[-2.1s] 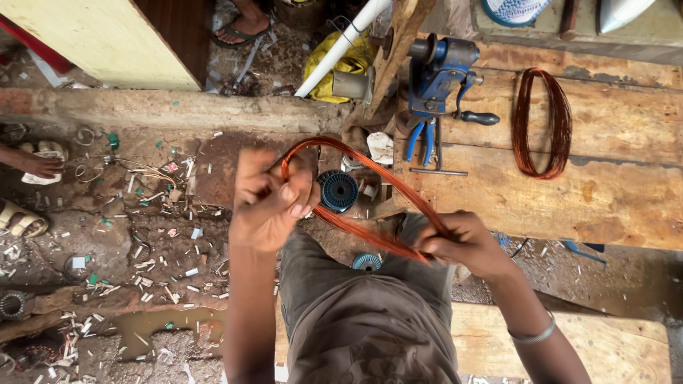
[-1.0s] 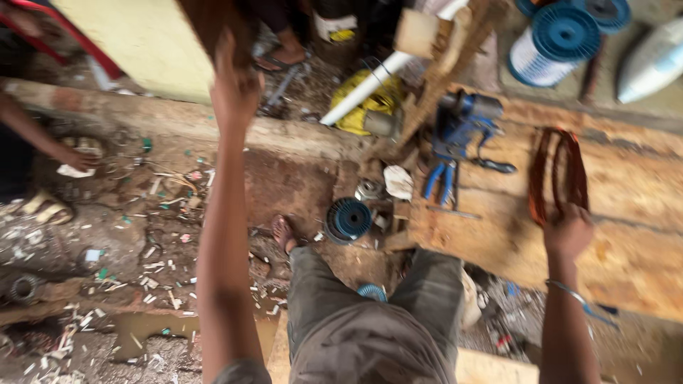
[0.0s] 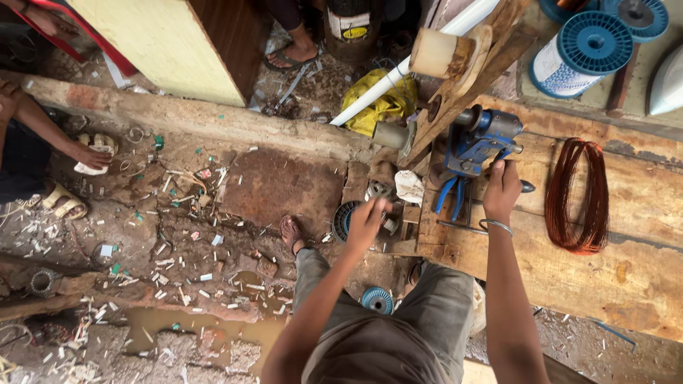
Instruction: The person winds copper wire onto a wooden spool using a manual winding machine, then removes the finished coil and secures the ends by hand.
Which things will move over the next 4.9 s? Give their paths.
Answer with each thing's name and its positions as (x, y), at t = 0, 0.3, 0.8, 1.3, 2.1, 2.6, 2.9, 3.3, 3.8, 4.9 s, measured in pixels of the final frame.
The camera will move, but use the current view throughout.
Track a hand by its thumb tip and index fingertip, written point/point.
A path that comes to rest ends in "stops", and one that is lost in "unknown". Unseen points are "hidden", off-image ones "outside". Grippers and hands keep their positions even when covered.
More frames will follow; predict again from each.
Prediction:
wooden winding frame with spools: (454, 96) (448, 102) (449, 115) (454, 134) (447, 74) (445, 81) (437, 107) (435, 99) (445, 107) (438, 102)
blue winding machine crank handle: (514, 185) (519, 188) (526, 198) (545, 182) (563, 95) (527, 97) (516, 132) (494, 184) (551, 195) (522, 117)
left hand: (383, 202)/(388, 207) (374, 242)/(379, 251) (368, 241)/(375, 252) (373, 246)/(375, 258) (367, 242)/(367, 267) (366, 239)/(367, 265) (363, 236)/(364, 261) (368, 239)/(368, 262) (367, 245)/(367, 270) (365, 245)/(364, 271)
right hand: (499, 159)/(494, 163) (501, 157)/(493, 171) (498, 158)/(495, 173) (503, 159)/(503, 181) (578, 74)/(565, 91) (524, 99)/(531, 94) (500, 138)/(510, 124) (470, 178)/(494, 181) (537, 190)/(535, 189) (501, 126)/(514, 102)

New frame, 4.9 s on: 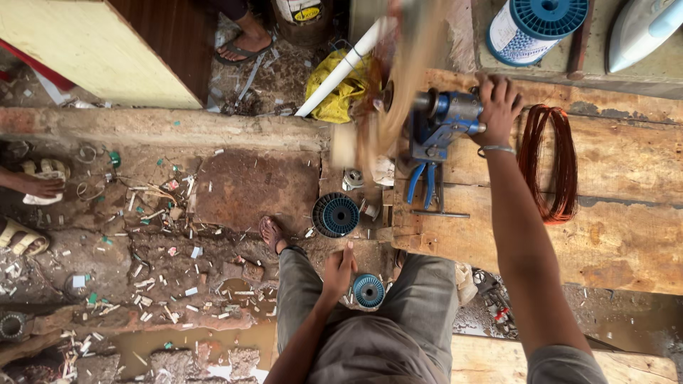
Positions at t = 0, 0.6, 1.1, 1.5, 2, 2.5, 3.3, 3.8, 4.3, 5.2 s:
wooden winding frame with spools: (400, 96) (396, 92) (399, 92) (401, 106) (402, 101) (403, 91) (414, 95) (404, 99) (403, 88) (408, 92)
blue winding machine crank handle: (493, 96) (484, 179) (540, 154) (552, 85) (503, 87) (481, 153) (550, 146) (540, 76) (493, 114) (525, 172)
copper wire winding: (376, 85) (370, 95) (372, 94) (382, 121) (379, 90) (379, 82) (402, 79) (381, 85) (391, 73) (399, 73)
right hand: (474, 99)/(485, 73) (457, 175)/(478, 169) (536, 139)/(526, 140) (540, 71)/(544, 76) (493, 94)/(498, 62) (454, 155)/(475, 135) (542, 126)/(533, 129) (534, 71)/(533, 47) (461, 138)/(482, 94) (506, 160)/(516, 154)

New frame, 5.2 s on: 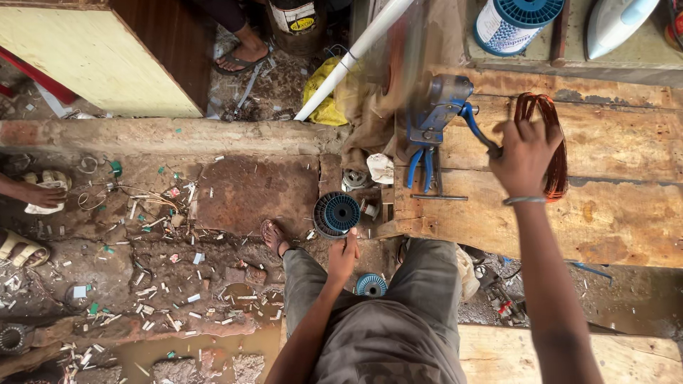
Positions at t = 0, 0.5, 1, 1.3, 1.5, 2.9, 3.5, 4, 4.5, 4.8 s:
wooden winding frame with spools: (400, 85) (396, 91) (393, 99) (394, 90) (388, 82) (401, 104) (398, 87) (394, 87) (394, 94) (392, 97)
blue winding machine crank handle: (512, 154) (534, 70) (485, 79) (474, 128) (470, 154) (489, 89) (474, 163) (524, 138) (521, 60) (488, 76)
copper wire winding: (392, 69) (376, 107) (371, 108) (368, 96) (373, 72) (389, 108) (386, 81) (370, 80) (385, 72) (373, 82)
left hand: (353, 231)/(355, 258) (353, 233)/(357, 259) (350, 231)/(352, 258) (351, 231)/(355, 258) (349, 230)/(354, 257) (348, 231)/(353, 257) (356, 219)/(360, 236) (354, 216)/(364, 240) stops
right hand: (494, 144)/(503, 138) (523, 57)/(518, 59) (473, 97)/(474, 68) (452, 136)/(463, 118) (448, 156)/(461, 144) (475, 101)/(479, 66) (442, 159)/(465, 153) (509, 121)/(509, 124) (501, 50)/(511, 44) (495, 84)/(482, 50)

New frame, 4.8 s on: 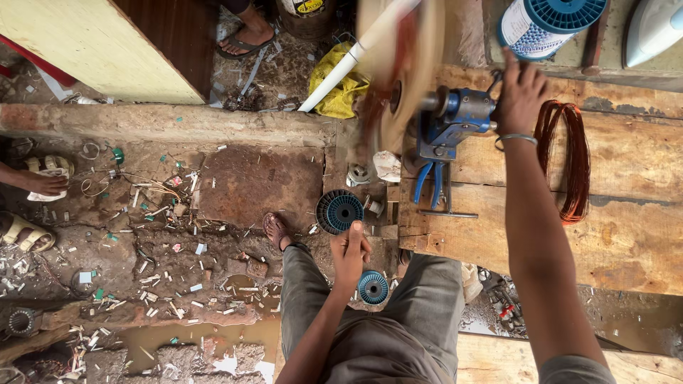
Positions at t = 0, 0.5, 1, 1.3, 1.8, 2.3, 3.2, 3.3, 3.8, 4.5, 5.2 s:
wooden winding frame with spools: (406, 96) (410, 95) (414, 119) (418, 106) (410, 99) (407, 95) (418, 124) (417, 118) (420, 106) (409, 111) (410, 109)
blue winding machine crank handle: (514, 80) (488, 158) (537, 189) (569, 139) (539, 71) (489, 136) (560, 150) (566, 131) (531, 74) (494, 190) (568, 120)
copper wire winding: (387, 85) (379, 90) (384, 101) (384, 85) (387, 83) (381, 80) (399, 108) (397, 109) (397, 97) (376, 87) (377, 94)
left hand: (355, 227)/(367, 252) (354, 229)/(367, 255) (354, 234)/(365, 261) (352, 237)/(363, 264) (352, 232)/(364, 257) (353, 230)/(366, 251) (363, 242)/(370, 254) (360, 240)/(366, 254) stops
right hand: (521, 88)/(510, 50) (457, 149)/(482, 130) (504, 163)/(519, 167) (565, 114)/(552, 116) (532, 83)/(535, 42) (460, 143)/(476, 132) (555, 127)/(542, 127) (562, 101)/(549, 110) (506, 71)/(517, 47) (459, 177)/(480, 170) (559, 97)/(549, 89)

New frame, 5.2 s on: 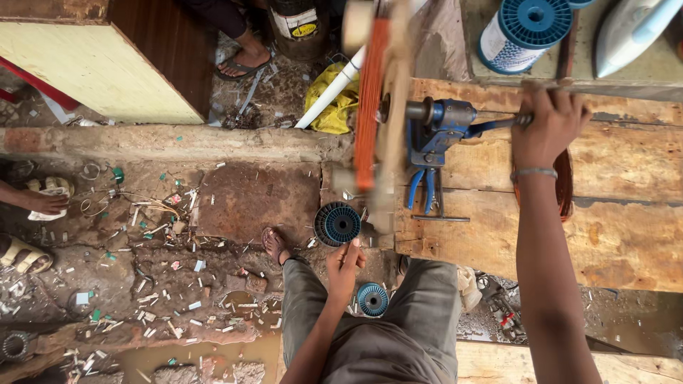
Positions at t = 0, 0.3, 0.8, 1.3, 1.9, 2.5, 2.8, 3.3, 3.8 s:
blue winding machine crank handle: (539, 118) (523, 76) (477, 146) (501, 188) (533, 87) (482, 131) (474, 170) (481, 170) (481, 170)
copper wire winding: (369, 105) (370, 116) (370, 100) (369, 95) (388, 92) (385, 126) (366, 110) (369, 107) (371, 75)
left hand: (356, 243)/(363, 258) (355, 240)/(362, 257) (356, 242)/(364, 259) (353, 244)/(360, 259) (348, 241)/(362, 257) (354, 229)/(357, 256) (358, 208)/(359, 238) (355, 199)/(362, 220) (284, 284)/(277, 276)
right hand: (532, 101)/(523, 94) (497, 68)/(512, 52) (453, 147)/(467, 135) (470, 186)/(485, 182) (520, 74)/(524, 69) (454, 152)/(463, 119) (447, 169)/(469, 151) (439, 194)/(458, 175) (401, 184)/(425, 152)

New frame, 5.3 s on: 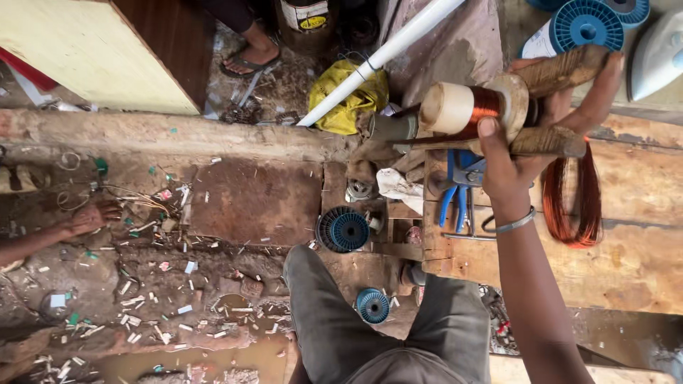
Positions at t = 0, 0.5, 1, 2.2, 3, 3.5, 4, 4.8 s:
wooden winding frame with spools: (502, 119) (499, 155) (525, 148) (571, 201) (537, 241) (554, 262) stops
copper wire winding: (480, 110) (470, 148) (497, 120) (551, 211) (512, 204) (506, 207) (507, 206) (627, 293)
left hand: (307, 329)/(299, 325) (312, 321)/(303, 316) (282, 326)/(270, 318) (508, 182)/(530, 172) (495, 171)/(513, 156) (480, 176)/(495, 164) (484, 170)/(503, 160) (594, 301)/(632, 313)
right hand: (486, 127)/(555, 95) (463, 173)/(463, 162) (489, 122)/(621, 98) outside (576, 205)/(573, 197) (545, 194)/(554, 199) (538, 188)/(549, 188) outside

